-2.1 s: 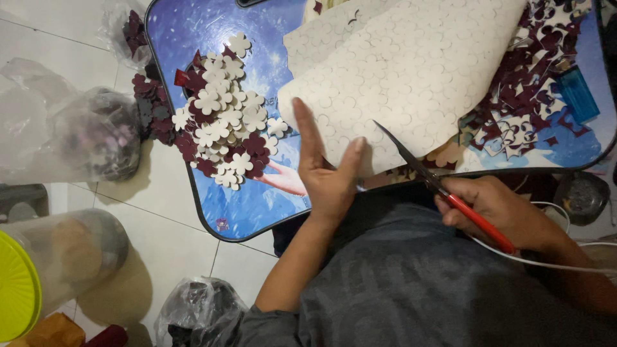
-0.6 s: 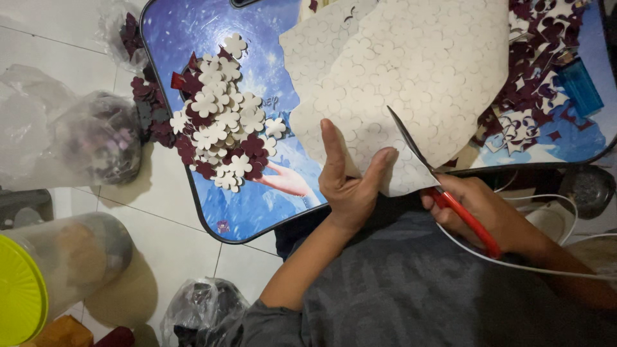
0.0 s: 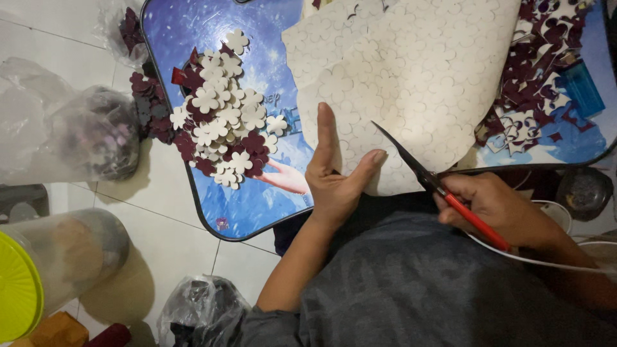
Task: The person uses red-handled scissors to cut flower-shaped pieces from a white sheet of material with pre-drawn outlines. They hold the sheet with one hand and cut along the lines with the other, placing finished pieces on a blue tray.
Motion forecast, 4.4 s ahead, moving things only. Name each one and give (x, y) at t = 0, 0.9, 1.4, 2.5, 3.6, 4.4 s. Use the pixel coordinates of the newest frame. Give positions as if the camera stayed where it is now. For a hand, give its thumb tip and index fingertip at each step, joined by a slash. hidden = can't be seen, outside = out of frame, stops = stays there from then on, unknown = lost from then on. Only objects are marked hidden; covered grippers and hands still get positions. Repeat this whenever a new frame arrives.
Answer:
large white sheet with flower outlines: (415, 92) (439, 99) (440, 104) (436, 94) (446, 99) (451, 97)
left hand: (378, 157)/(323, 107) (382, 161)/(339, 116) (377, 157)/(328, 117) (360, 150)/(329, 110) (378, 162)/(351, 123) (368, 156)/(353, 127)
right hand: (427, 218)/(445, 214) (433, 219)/(439, 214) (433, 214)/(447, 223) (430, 219)/(439, 214) (425, 211)/(408, 198) (420, 208)/(399, 189)

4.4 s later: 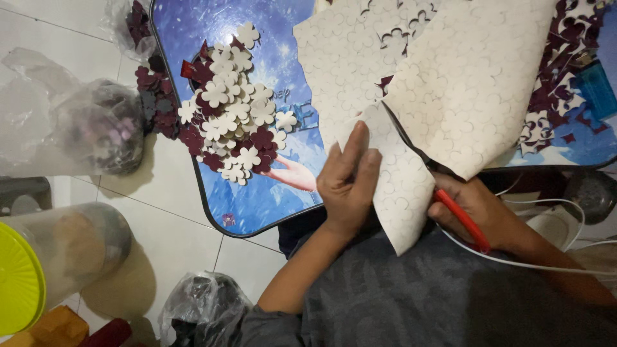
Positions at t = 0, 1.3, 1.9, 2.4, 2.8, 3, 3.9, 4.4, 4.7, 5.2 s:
red-handled scissors: (436, 181) (460, 182) (462, 179) (461, 180) (456, 185) (451, 187) (445, 176) (434, 172) (437, 167) (439, 167)
large white sheet with flower outlines: (463, 96) (505, 92) (508, 95) (504, 94) (498, 95) (482, 91) (453, 76) (483, 67) (496, 65) (495, 64)
left hand: (376, 155)/(361, 125) (434, 169)/(429, 131) (426, 176)/(426, 135) (416, 181)/(420, 139) (402, 183)/(410, 143) (387, 163)/(386, 119) (343, 136)/(342, 109) (364, 159)/(376, 134) (364, 159)/(377, 129) (361, 160)/(375, 128)
right hand: (428, 208)/(405, 189) (455, 207)/(425, 197) (463, 205)/(443, 184) (465, 204)/(453, 209) (450, 205)/(452, 208) (459, 224)/(434, 212) (461, 204)/(445, 205) (447, 191)/(415, 192) (461, 185)/(410, 171) (470, 184)/(408, 177)

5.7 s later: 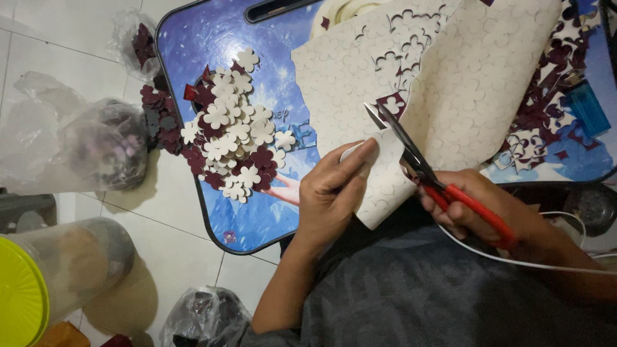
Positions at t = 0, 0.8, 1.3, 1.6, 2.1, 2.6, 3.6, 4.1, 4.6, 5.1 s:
red-handled scissors: (435, 184) (416, 176) (477, 164) (488, 165) (479, 170) (475, 180) (447, 203) (456, 182) (473, 171) (480, 162)
large white sheet with flower outlines: (477, 89) (451, 91) (451, 94) (451, 94) (474, 68) (399, 67) (318, 83) (361, 105) (369, 102) (393, 98)
medium white sheet piece: (381, 178) (357, 169) (322, 122) (299, 120) stops
left hand: (365, 170)/(371, 144) (353, 169)/(318, 124) (354, 142)/(318, 94) (409, 181)/(368, 121) (466, 164)/(430, 98) (346, 131)/(348, 87) (342, 135)/(311, 96) (361, 161)/(310, 117) (350, 157)/(318, 118) (355, 165)/(334, 132)
right hand: (456, 204)/(418, 202) (417, 199)/(425, 209) (465, 191)/(471, 195) (482, 197)/(520, 205) (468, 197)/(511, 201) (468, 211)/(496, 208) (444, 233)/(438, 220) (461, 198)/(443, 208) (495, 173)/(450, 207) (493, 181)/(463, 192)

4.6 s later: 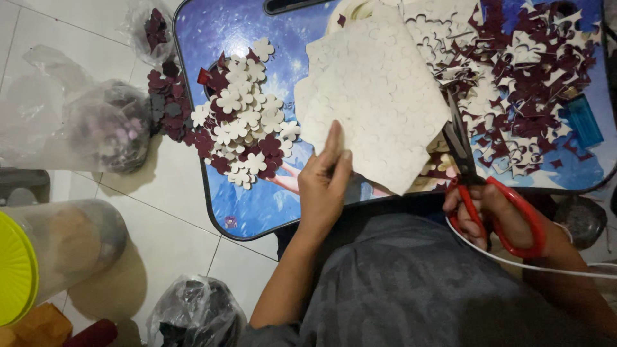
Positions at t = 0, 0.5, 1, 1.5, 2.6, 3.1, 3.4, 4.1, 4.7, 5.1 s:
red-handled scissors: (469, 176) (477, 168) (473, 131) (499, 149) (482, 153) (518, 192) (548, 68) (459, 219) (434, 206) (433, 209)
large white sheet with flower outlines: (376, 101) (400, 99) (376, 107) (384, 118) (399, 151) (411, 166) (422, 123) (407, 85) (430, 99) (433, 99)
left hand: (353, 154)/(324, 114) (357, 163)/(339, 128) (370, 186)/(343, 136) (366, 177)/(350, 137) (374, 208)/(357, 161) (343, 147)/(275, 67) (350, 153)/(334, 101) (371, 152)/(344, 105) (399, 177)/(361, 121) (394, 173)/(362, 121)
right hand: (491, 180)/(444, 210) (489, 187)/(459, 197) (462, 157)/(506, 152) (487, 173)/(529, 175) (446, 183)/(465, 165) (523, 204)/(491, 177) (559, 130)/(540, 85) (467, 249)/(464, 239) (433, 231)/(429, 227) (430, 239)/(446, 238)

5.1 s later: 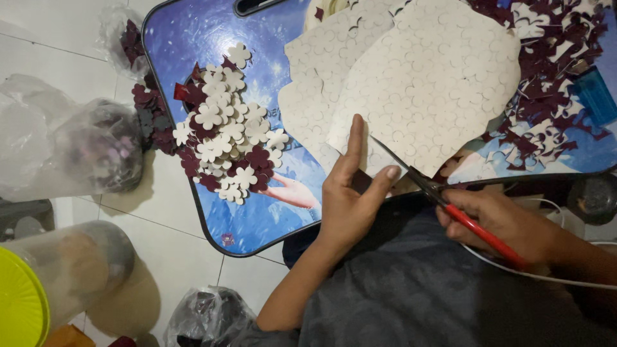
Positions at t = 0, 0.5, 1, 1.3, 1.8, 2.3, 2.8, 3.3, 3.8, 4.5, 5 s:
large white sheet with flower outlines: (427, 89) (425, 94) (430, 91) (432, 95) (436, 100) (446, 107) (443, 104) (441, 103) (440, 103) (439, 100) (446, 104)
left hand: (394, 170)/(354, 117) (406, 175)/(357, 121) (405, 174)/(356, 121) (402, 180)/(353, 115) (398, 183)/(355, 113) (395, 175)/(354, 114) (395, 174)/(351, 116) (392, 173)/(347, 115) (392, 177)/(350, 116) (374, 156)/(345, 114) (386, 168)/(355, 120)
right hand: (439, 231)/(456, 228) (444, 231)/(424, 212) (448, 225)/(425, 218) (446, 232)/(433, 223) (445, 241)/(454, 233) (448, 231)/(435, 221) (457, 229)/(439, 222) (446, 227)/(448, 229) (441, 228)/(453, 226) (464, 239)/(455, 228) (457, 233)/(440, 217)

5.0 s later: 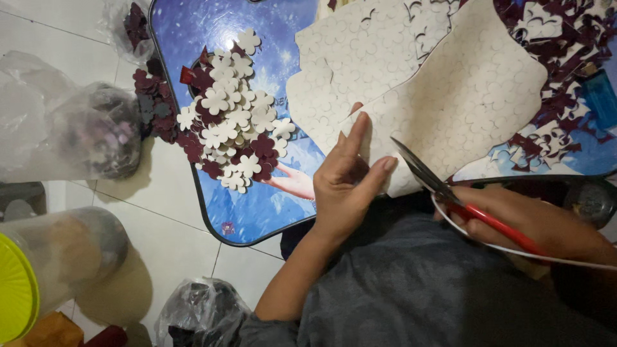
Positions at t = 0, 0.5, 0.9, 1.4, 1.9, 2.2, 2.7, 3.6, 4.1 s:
red-handled scissors: (451, 200) (438, 193) (437, 192) (434, 190) (441, 191) (442, 191) (438, 190) (456, 185) (457, 181)
large white sheet with flower outlines: (455, 101) (468, 100) (469, 100) (468, 99) (484, 96) (487, 96) (481, 96) (463, 92) (463, 92)
small white sheet piece: hidden hidden hidden hidden hidden hidden (409, 167) (382, 142) (421, 157)
left hand: (390, 163)/(361, 114) (405, 173)/(374, 118) (403, 173)/(373, 117) (395, 164)/(368, 118) (409, 178)/(393, 133) (413, 182)/(397, 135) (407, 177)/(389, 134) (385, 163)/(343, 115) (423, 178)/(424, 149)
right hand: (456, 232)/(439, 216) (435, 216)/(420, 208) (436, 216)/(436, 218) (428, 217)/(437, 219) (436, 209)/(416, 200) (440, 212)/(420, 203) (437, 208)/(427, 208) (450, 217)/(431, 192) (463, 217)/(428, 183)

